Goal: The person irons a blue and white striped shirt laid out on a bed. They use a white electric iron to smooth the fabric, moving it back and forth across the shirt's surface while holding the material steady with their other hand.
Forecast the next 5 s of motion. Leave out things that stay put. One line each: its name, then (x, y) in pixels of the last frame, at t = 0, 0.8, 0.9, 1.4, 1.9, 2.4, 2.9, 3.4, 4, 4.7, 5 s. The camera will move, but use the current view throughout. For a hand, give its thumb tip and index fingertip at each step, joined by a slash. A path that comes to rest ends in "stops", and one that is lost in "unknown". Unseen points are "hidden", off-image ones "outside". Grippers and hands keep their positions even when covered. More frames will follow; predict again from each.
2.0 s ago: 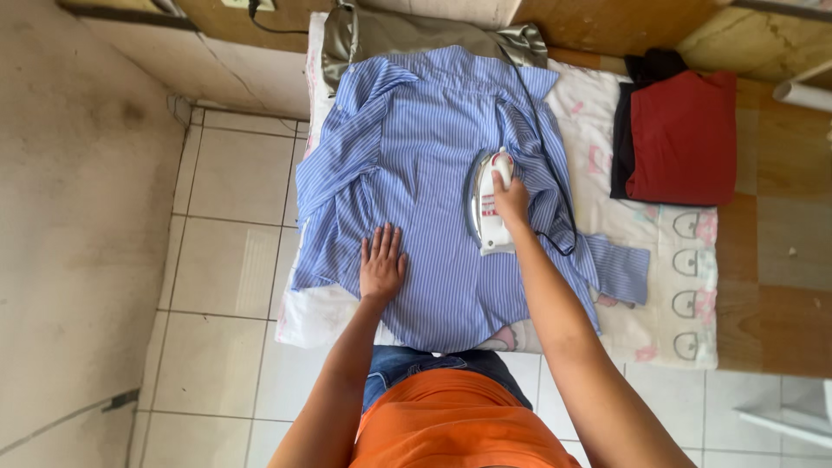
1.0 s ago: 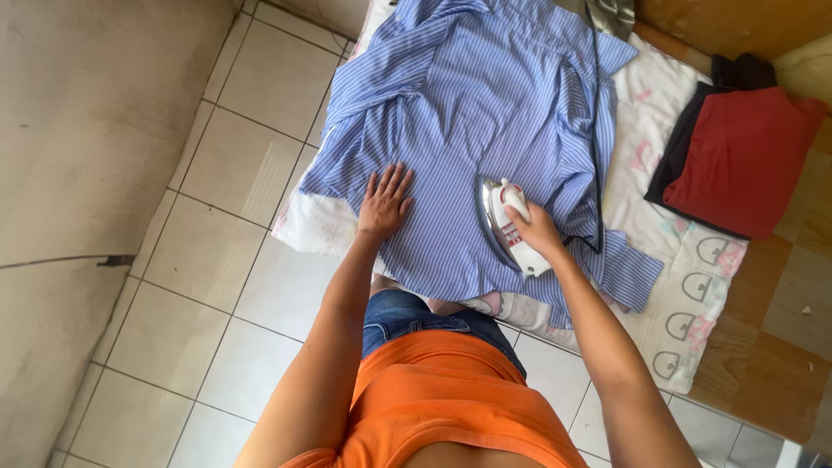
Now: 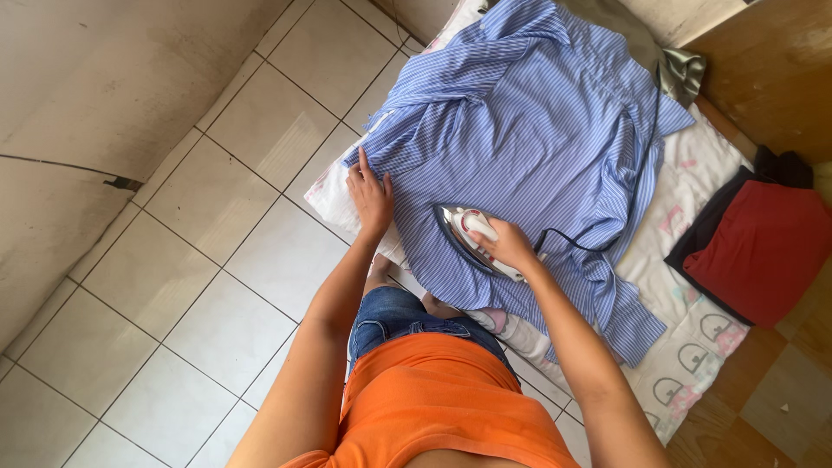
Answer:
white electric iron: (477, 242) (458, 242) (459, 245) (427, 220) (459, 251) (467, 235) (452, 200) (504, 238) (544, 250) (560, 211) (566, 199)
blue and white striped shirt: (526, 169) (527, 166) (528, 167) (523, 161) (526, 166) (519, 159) (517, 159) (507, 163) stops
left hand: (386, 176)/(359, 151) (378, 169)/(371, 151) (379, 168)/(371, 150) (378, 167)/(368, 150) (375, 174)/(370, 147) (374, 173)/(369, 143) (372, 173)/(367, 143) (373, 170)/(370, 138) (376, 168)/(374, 133) (466, 185)/(469, 159) (465, 184)/(469, 159)
right hand: (469, 235)/(477, 228) (447, 235)/(455, 230) (449, 240)/(459, 236) (414, 209)/(426, 207) (451, 244)/(462, 240) (458, 219)/(466, 213) (445, 181)/(454, 179) (501, 224)/(506, 220) (551, 230)/(556, 240) (577, 183)/(578, 198) (585, 173)/(576, 187)

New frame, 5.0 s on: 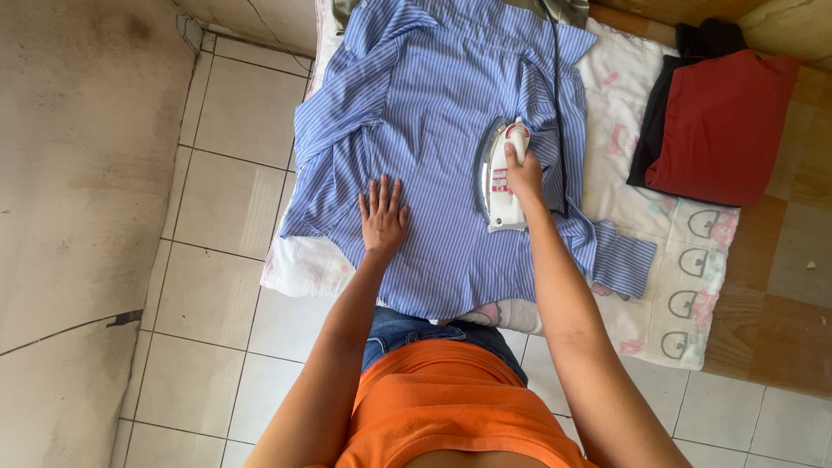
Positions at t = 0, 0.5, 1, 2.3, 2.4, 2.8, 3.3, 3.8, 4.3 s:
white electric iron: (503, 175) (502, 252) (503, 264) (666, 195) (696, 167) (814, 46) (707, 66) (714, 80) (715, 74)
left hand: (405, 205)/(397, 180) (401, 211)/(395, 185) (391, 215)/(384, 189) (495, 147)/(493, 118) (523, 137)/(521, 107) (591, 107)/(588, 74) (565, 127)/(559, 94) (561, 137)/(556, 104) (554, 138)/(549, 106)
right hand: (508, 145)/(508, 158) (496, 240)/(501, 235) (496, 274)/(505, 262) (743, 189)/(711, 188) (779, 168)/(744, 167) outside (765, 83)/(750, 72) (754, 112)/(738, 96) (724, 110)/(752, 100)

